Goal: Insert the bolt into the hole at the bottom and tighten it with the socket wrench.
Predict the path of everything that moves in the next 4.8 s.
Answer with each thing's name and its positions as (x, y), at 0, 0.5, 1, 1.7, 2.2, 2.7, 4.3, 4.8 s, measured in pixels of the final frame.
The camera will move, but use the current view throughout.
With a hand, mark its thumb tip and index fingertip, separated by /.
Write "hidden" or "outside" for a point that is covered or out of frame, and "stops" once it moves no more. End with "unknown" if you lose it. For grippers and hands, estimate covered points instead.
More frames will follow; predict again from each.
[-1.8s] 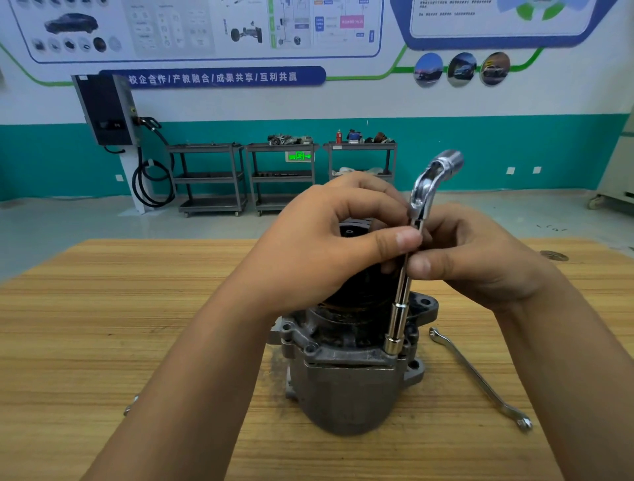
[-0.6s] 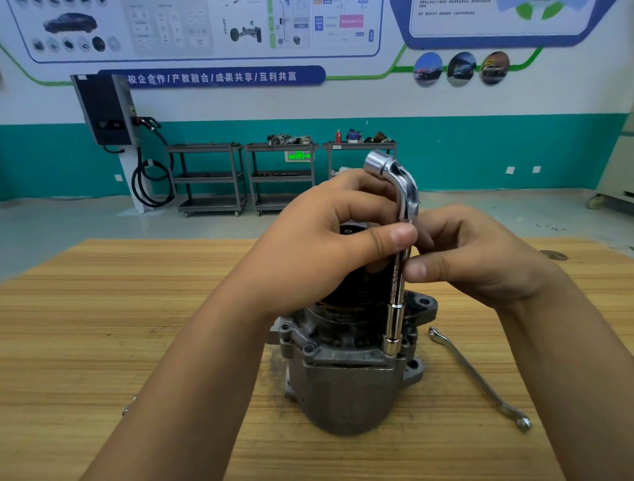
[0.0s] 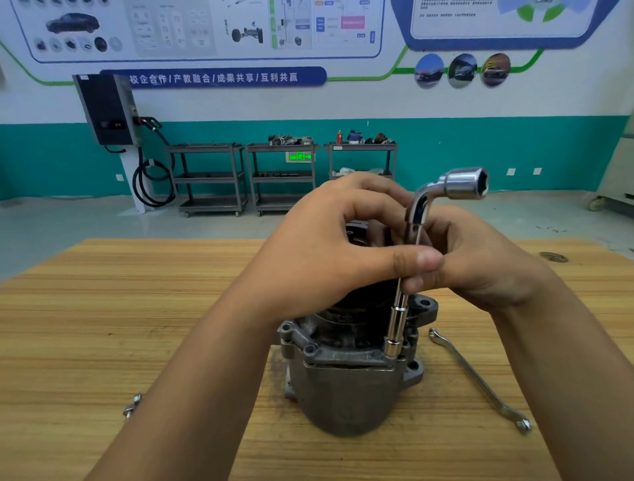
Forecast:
left hand: (441, 256)/(429, 242) (420, 240)/(440, 237) (446, 257)/(436, 242) (420, 242)/(429, 240) (446, 246)/(414, 240) (418, 148)/(424, 164) (461, 174)/(487, 207) unknown
right hand: (403, 296)/(383, 264) (404, 261)/(374, 255) (416, 286)/(385, 263) (407, 261)/(376, 259) (403, 271)/(373, 262) (404, 270)/(376, 255) (421, 268)/(377, 247) unknown

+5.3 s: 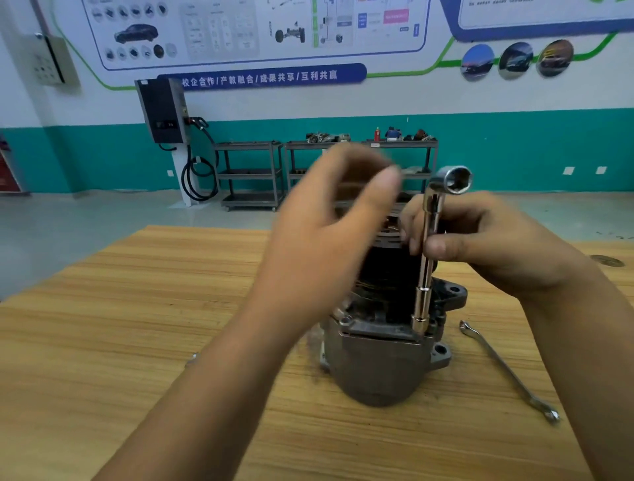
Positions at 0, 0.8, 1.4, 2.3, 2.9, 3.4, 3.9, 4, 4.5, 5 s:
L-shaped socket wrench: (429, 253) (431, 252) (429, 220) (359, 207) (351, 232) (346, 246) (348, 236) (348, 234) (348, 231) (349, 237)
silver hex bolt: (228, 382) (236, 379) (338, 299) (347, 316) (349, 325) hidden hidden hidden hidden hidden
left hand: (399, 167)/(410, 181) (244, 367)/(255, 367) (342, 301)/(349, 294) (352, 318)/(352, 310) (352, 310)/(347, 308) (403, 161)/(386, 139) (379, 183)/(368, 174) (385, 191)/(368, 178) (363, 158)/(385, 181) (376, 187)/(369, 180)
right hand: (408, 241)/(405, 244) (434, 249)/(410, 247) (442, 214)/(407, 218) (352, 190)/(350, 172) (338, 221)/(339, 204) (341, 235)/(330, 207) (330, 245)/(341, 219) (327, 243)/(331, 216) (337, 237)/(332, 226) (320, 237)/(341, 227)

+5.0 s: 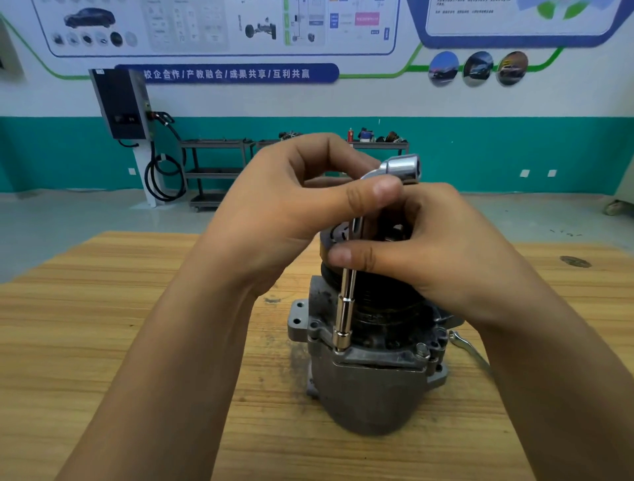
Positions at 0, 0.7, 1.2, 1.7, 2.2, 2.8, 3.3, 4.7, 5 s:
left hand: (386, 200)/(375, 191) (355, 211)/(374, 211) (366, 223)/(370, 220) (356, 216)/(371, 205) (358, 218)/(371, 235) (365, 229)/(385, 203) (342, 204)/(379, 209) (374, 232)/(374, 209) (350, 219)/(380, 217)
right hand: (316, 259)/(337, 243) (324, 268)/(336, 244) (321, 268)/(331, 257) (339, 272)/(329, 258) (331, 266)/(334, 262) (332, 267)/(334, 260) (339, 269)/(323, 256) (315, 274)/(330, 255) (336, 270)/(326, 258)

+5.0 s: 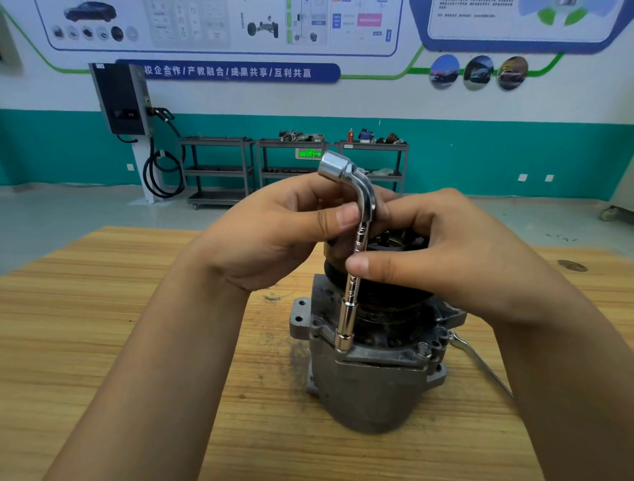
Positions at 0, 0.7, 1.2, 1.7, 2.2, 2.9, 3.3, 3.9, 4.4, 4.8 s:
L-shaped socket wrench: (358, 256) (356, 258) (358, 257) (360, 258) (355, 259) (352, 282) (373, 204) (346, 259) (355, 260) (353, 261)
left hand: (358, 217)/(387, 216) (375, 218)/(374, 218) (367, 219)/(384, 206) (387, 241)/(376, 222) (370, 206)/(397, 217) (384, 190)/(420, 162) (471, 193)/(448, 178) (390, 148)/(344, 206) (404, 168)/(358, 185) (357, 180)/(362, 188)
right hand: (342, 267)/(331, 256) (329, 261)/(335, 253) (334, 267)/(338, 259) (326, 269)/(331, 249) (338, 265)/(328, 259) (335, 263)/(344, 265) (346, 255)/(337, 253) (319, 265)/(342, 260) (326, 264)/(339, 257) (326, 263)/(345, 259)

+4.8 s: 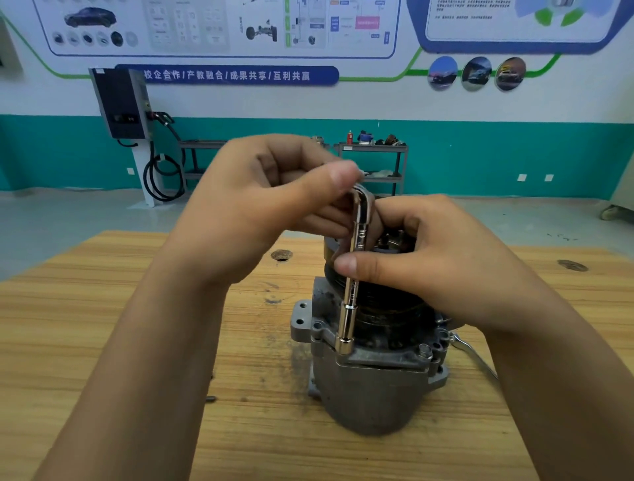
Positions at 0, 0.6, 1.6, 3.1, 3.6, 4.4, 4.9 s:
L-shaped socket wrench: (354, 264) (345, 259) (346, 258) (408, 252) (408, 258) (424, 231) (437, 215)
silver hex bolt: hidden hidden hidden hidden hidden (356, 328) (379, 324)
left hand: (357, 183)/(362, 191) (339, 134)/(373, 190) (339, 117)/(382, 175) (291, 331)/(299, 309) (171, 453)/(168, 431) (346, 338)/(366, 317) (377, 322)/(383, 306)
right hand: (326, 266)/(345, 262) (336, 256)/(367, 257) (325, 260)/(330, 261) (386, 206)/(388, 236) (385, 212)/(383, 242) (412, 196)/(399, 204) (423, 178)/(419, 169)

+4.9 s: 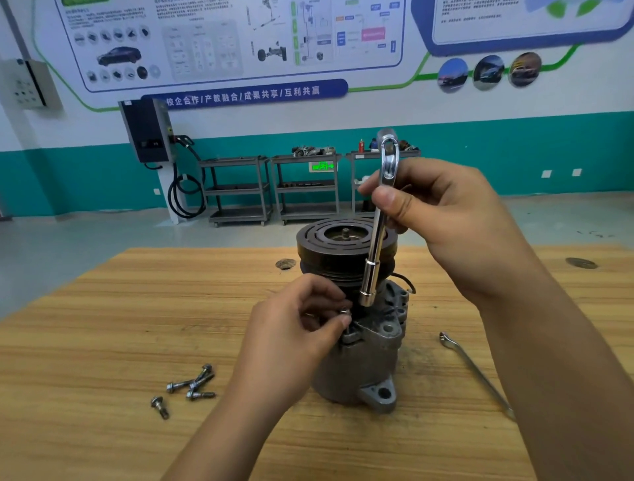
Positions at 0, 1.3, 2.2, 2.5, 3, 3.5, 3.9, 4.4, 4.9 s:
L-shaped socket wrench: (379, 220) (351, 242) (351, 251) (350, 248) (354, 246) stops
left hand: (348, 320)/(348, 304) (360, 331)/(341, 308) (380, 213)/(362, 200) (367, 219)/(359, 212) (364, 206)/(384, 205) (370, 225)/(365, 216) (357, 211)/(366, 225) (367, 222)/(358, 215) (356, 223)/(357, 234)
right hand: (367, 189)/(358, 182) (349, 219)/(331, 208) (335, 247)/(339, 228) (330, 251)/(342, 233) (354, 241)/(332, 228) (337, 254)/(337, 237) (347, 258)/(326, 236) (341, 261)/(334, 246) (350, 259)/(328, 243)

